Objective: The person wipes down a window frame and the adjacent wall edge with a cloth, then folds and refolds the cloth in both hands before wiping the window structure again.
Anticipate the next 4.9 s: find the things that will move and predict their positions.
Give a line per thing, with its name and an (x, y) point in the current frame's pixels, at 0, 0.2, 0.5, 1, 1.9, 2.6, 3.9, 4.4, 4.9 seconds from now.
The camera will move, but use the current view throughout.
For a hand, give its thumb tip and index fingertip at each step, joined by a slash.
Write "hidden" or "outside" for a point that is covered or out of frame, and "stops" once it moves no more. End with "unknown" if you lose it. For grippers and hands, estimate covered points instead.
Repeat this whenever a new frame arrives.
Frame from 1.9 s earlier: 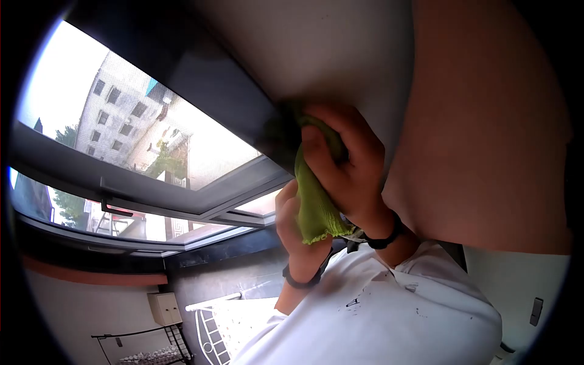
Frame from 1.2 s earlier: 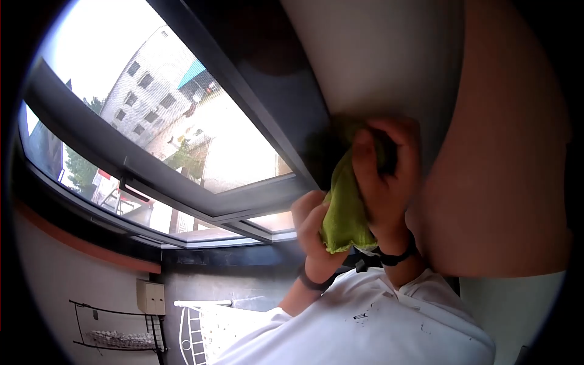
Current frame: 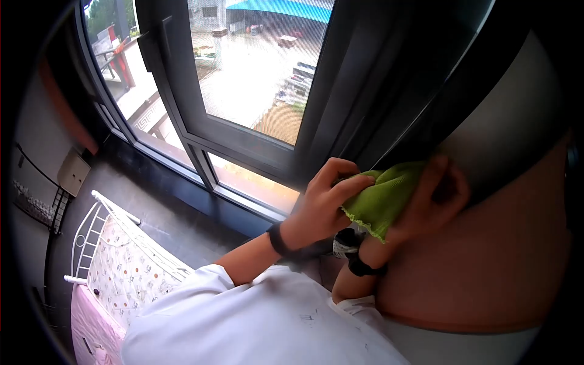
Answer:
green cloth: (383, 196) (354, 216) (351, 207) (365, 189) (383, 172) (404, 212) (426, 201) (408, 197) (412, 204)
left hand: (368, 205)/(370, 176) (341, 224)/(347, 199) (341, 209)/(339, 190) (345, 193)/(340, 178) (363, 171)/(361, 163) (367, 225)/(382, 203) (408, 245)/(419, 224) (388, 239)/(406, 206) (401, 238)/(415, 199)
right hand: (439, 159)/(448, 166) (399, 186)/(408, 190) (401, 182)/(413, 185) (417, 160)/(432, 164) (442, 141)/(459, 144) (445, 214)/(455, 212) (454, 206)/(448, 169) (428, 175)/(429, 144) (415, 164)/(449, 130)

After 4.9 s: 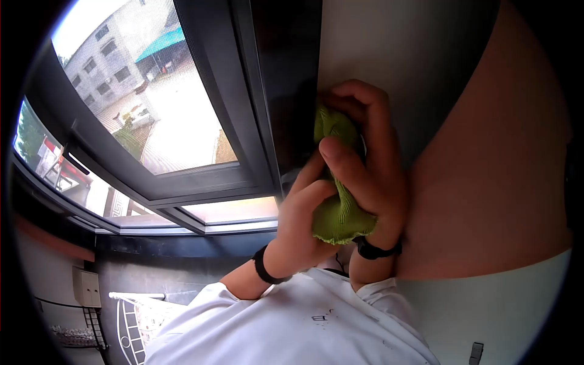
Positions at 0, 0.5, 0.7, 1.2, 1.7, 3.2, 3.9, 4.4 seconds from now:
green cloth: (339, 187) (340, 149) (329, 149) (320, 143) (328, 187) (357, 171) (329, 197) (337, 201)
left hand: (357, 216)/(338, 182) (354, 206)/(345, 179) (347, 209)/(335, 182) (336, 211)/(318, 180) (339, 213)/(321, 187) (371, 206)/(359, 174) (328, 224)/(314, 206) (341, 252)/(336, 236)
right hand: (316, 148)/(342, 85) (316, 149)/(332, 81) (306, 148)/(326, 79) (305, 151)/(320, 88) (300, 150)/(319, 97) (364, 148)/(369, 115) (332, 179)/(334, 166) (353, 199)/(360, 175)

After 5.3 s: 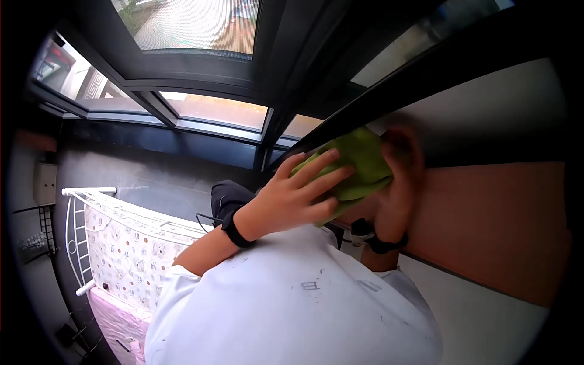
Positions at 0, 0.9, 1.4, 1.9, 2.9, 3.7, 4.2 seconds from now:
green cloth: (354, 166) (315, 134) (299, 140) (275, 180) (226, 200) (231, 159) (249, 189)
left hand: (327, 201)/(328, 203) (270, 125)/(261, 92) (263, 130)/(263, 115) (242, 168)/(254, 158) (237, 219)/(218, 172) (181, 135)/(184, 119) (204, 186)/(211, 188)
right hand: (383, 147)/(391, 128) (356, 152)/(384, 121) (346, 145)/(357, 128) (330, 161)/(328, 153) (223, 169)/(236, 152) (255, 130)/(283, 118) (250, 137)/(286, 136)

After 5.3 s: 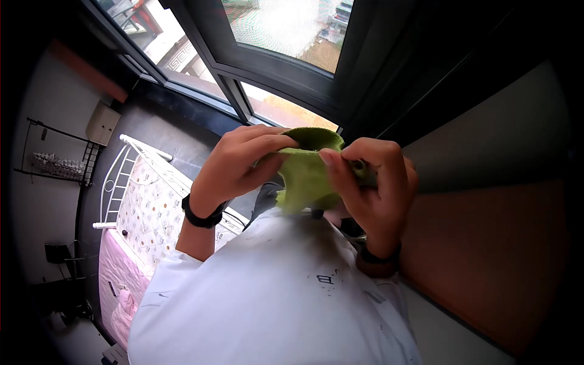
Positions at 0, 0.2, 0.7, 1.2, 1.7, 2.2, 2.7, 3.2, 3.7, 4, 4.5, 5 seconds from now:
green cloth: (306, 173) (306, 168) (304, 170) (366, 182) (347, 171) (269, 182) (287, 158) (274, 167) (247, 158) (247, 184) (247, 165) (253, 174)
left hand: (274, 157)/(292, 141) (272, 157)/(279, 144) (260, 158)/(266, 149) (332, 147)/(354, 141) (318, 131)/(324, 124) (243, 176)/(247, 168) (257, 181)/(271, 168) (260, 169)/(263, 156) (239, 173)/(234, 159) (229, 172)/(224, 160) (229, 166)/(224, 150) (229, 175)/(231, 151)
right hand: (322, 155)/(349, 155) (326, 171)/(343, 159) (349, 188)/(361, 181) (417, 186)/(428, 183) (406, 186)/(410, 168) (306, 176)/(305, 163) (309, 159)/(294, 157) (304, 145)/(281, 152) (275, 166)/(267, 163) (281, 158)/(279, 156) (284, 164)/(284, 161) (279, 170)/(277, 163)

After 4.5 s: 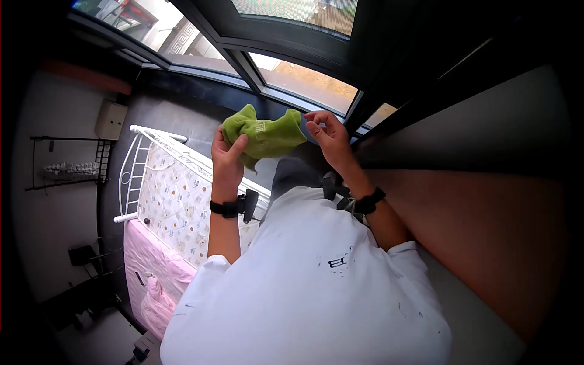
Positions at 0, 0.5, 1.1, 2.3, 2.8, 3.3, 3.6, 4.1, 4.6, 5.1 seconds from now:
green cloth: (266, 135) (273, 143) (286, 135) (280, 141) (286, 142) stops
left hand: (247, 138)/(240, 123) (248, 147)/(247, 123) (255, 137)/(255, 118) (263, 141)/(258, 128) (267, 142)/(262, 127) (267, 153)/(263, 131) (267, 152)/(264, 130) (268, 145)/(264, 130) (267, 140)/(264, 127) (262, 160)/(256, 126)
right hand: (305, 130)/(304, 128) (301, 138)/(298, 130) (325, 119)/(321, 118) (312, 136)/(310, 130) (318, 128)/(314, 129) (314, 145)/(311, 136) (323, 132)/(320, 132) (324, 122)/(318, 121) (317, 132)/(314, 118) (315, 125)/(312, 100)

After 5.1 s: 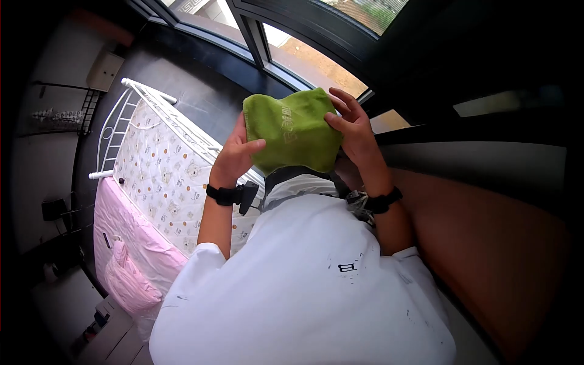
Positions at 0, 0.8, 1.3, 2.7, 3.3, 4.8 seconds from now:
green cloth: (292, 130) (302, 134) (320, 126) (293, 110) (255, 95) (295, 107)
left hand: (264, 142)/(263, 103) (285, 146)/(268, 106) (298, 132)/(291, 102) (255, 106)/(272, 100) (229, 104)/(266, 94) (282, 104)/(279, 84)
right hand: (329, 117)/(329, 90) (341, 131)/(348, 87) (345, 124)/(350, 99) (338, 97)/(328, 85) (261, 129)/(259, 116) (314, 107)/(319, 86)

